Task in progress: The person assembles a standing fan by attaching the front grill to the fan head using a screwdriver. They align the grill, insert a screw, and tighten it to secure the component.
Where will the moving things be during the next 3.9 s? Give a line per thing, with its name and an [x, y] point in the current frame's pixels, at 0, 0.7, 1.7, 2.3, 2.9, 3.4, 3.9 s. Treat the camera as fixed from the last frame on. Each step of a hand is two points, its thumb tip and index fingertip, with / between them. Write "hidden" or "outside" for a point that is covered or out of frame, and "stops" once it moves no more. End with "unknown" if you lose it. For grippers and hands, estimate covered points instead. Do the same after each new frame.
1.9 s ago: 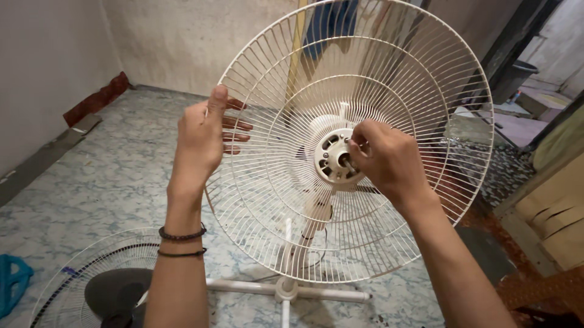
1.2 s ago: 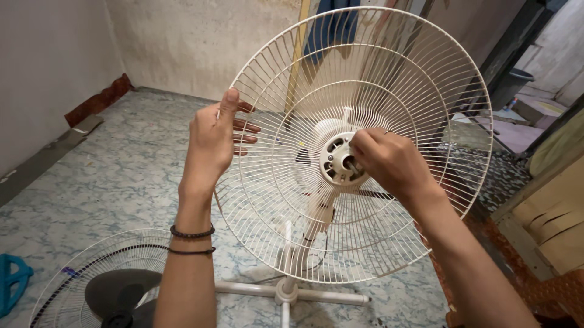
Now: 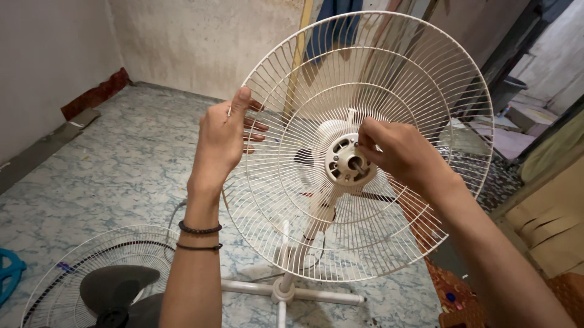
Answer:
right hand: [358, 147]/[369, 140] [356, 147]/[364, 137] [364, 144]/[361, 134] [359, 143]/[370, 142] [360, 149]/[366, 152] stops

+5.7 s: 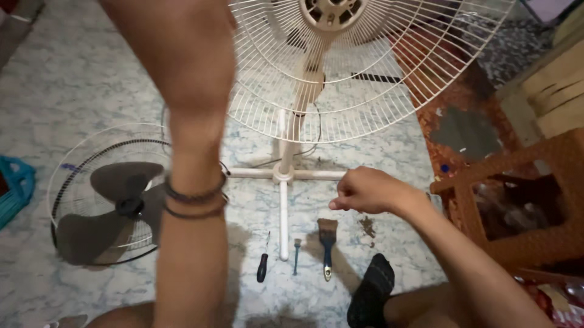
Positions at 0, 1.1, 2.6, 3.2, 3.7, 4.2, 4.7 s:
black-handled screwdriver: [264, 261] [269, 250] outside outside outside outside outside
right hand: [333, 208]/[353, 206] [290, 261]/[293, 261] outside outside outside outside outside

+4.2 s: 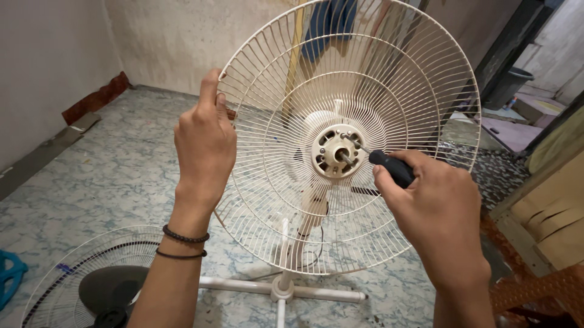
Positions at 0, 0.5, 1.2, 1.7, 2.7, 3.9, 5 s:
black-handled screwdriver: [383, 161] [381, 161] [382, 162] [382, 161] [386, 159] [381, 150] [383, 150]
right hand: [380, 169]/[390, 159] [379, 170]/[388, 161] [380, 171]/[389, 164] [381, 171]/[389, 169] [386, 168]/[407, 156] [382, 156]/[401, 147] [387, 154]/[416, 159]

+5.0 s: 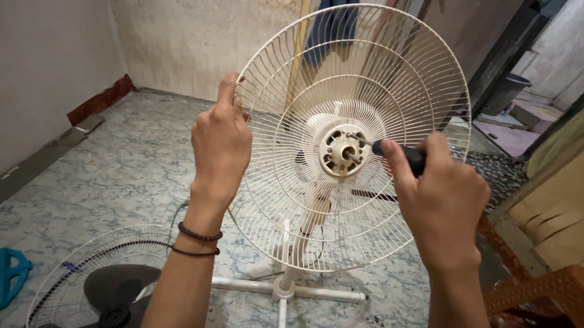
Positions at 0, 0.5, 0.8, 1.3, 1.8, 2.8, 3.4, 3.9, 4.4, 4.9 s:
right hand: [390, 153]/[418, 159] [393, 151]/[413, 146] [392, 150]/[416, 155] [388, 147]/[409, 131] [381, 156]/[406, 140] [385, 154]/[408, 156] [386, 147]/[412, 138] [388, 154]/[413, 160] [393, 151]/[413, 144] [386, 144]/[405, 145]

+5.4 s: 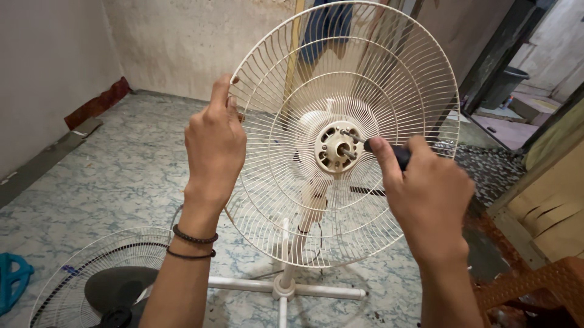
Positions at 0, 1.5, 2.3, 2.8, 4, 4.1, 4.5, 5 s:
black-handled screwdriver: [378, 149] [377, 145] [381, 146] [379, 139] [385, 138] [386, 136] [389, 137] [383, 139]
left hand: [233, 100]/[229, 76] [233, 101]/[229, 77] [236, 101]/[231, 76] [235, 101]/[231, 75] [252, 116]/[231, 82] [254, 108]/[231, 70] [249, 87]/[251, 82] [251, 84]/[256, 100]
right hand: [379, 152]/[406, 160] [380, 142]/[401, 149] [388, 149]/[410, 150] [381, 140]/[406, 124] [393, 132]/[408, 134] [392, 133]/[410, 137] [392, 140]/[408, 135] [384, 146]/[403, 134]

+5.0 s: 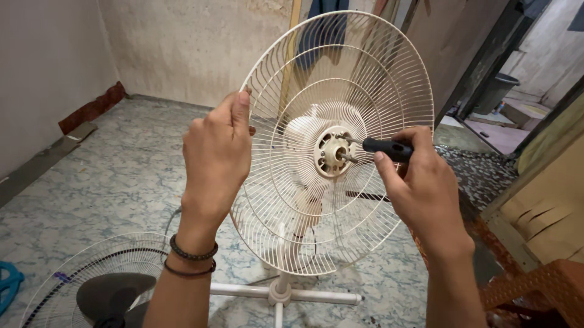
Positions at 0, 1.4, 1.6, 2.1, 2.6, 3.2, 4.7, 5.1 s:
right hand: [379, 153]/[398, 142] [393, 145]/[404, 151] [392, 147]/[403, 156] [392, 152]/[409, 162] [388, 144]/[409, 139] [384, 148]/[400, 152] [383, 146]/[403, 138] [387, 147]/[401, 144]

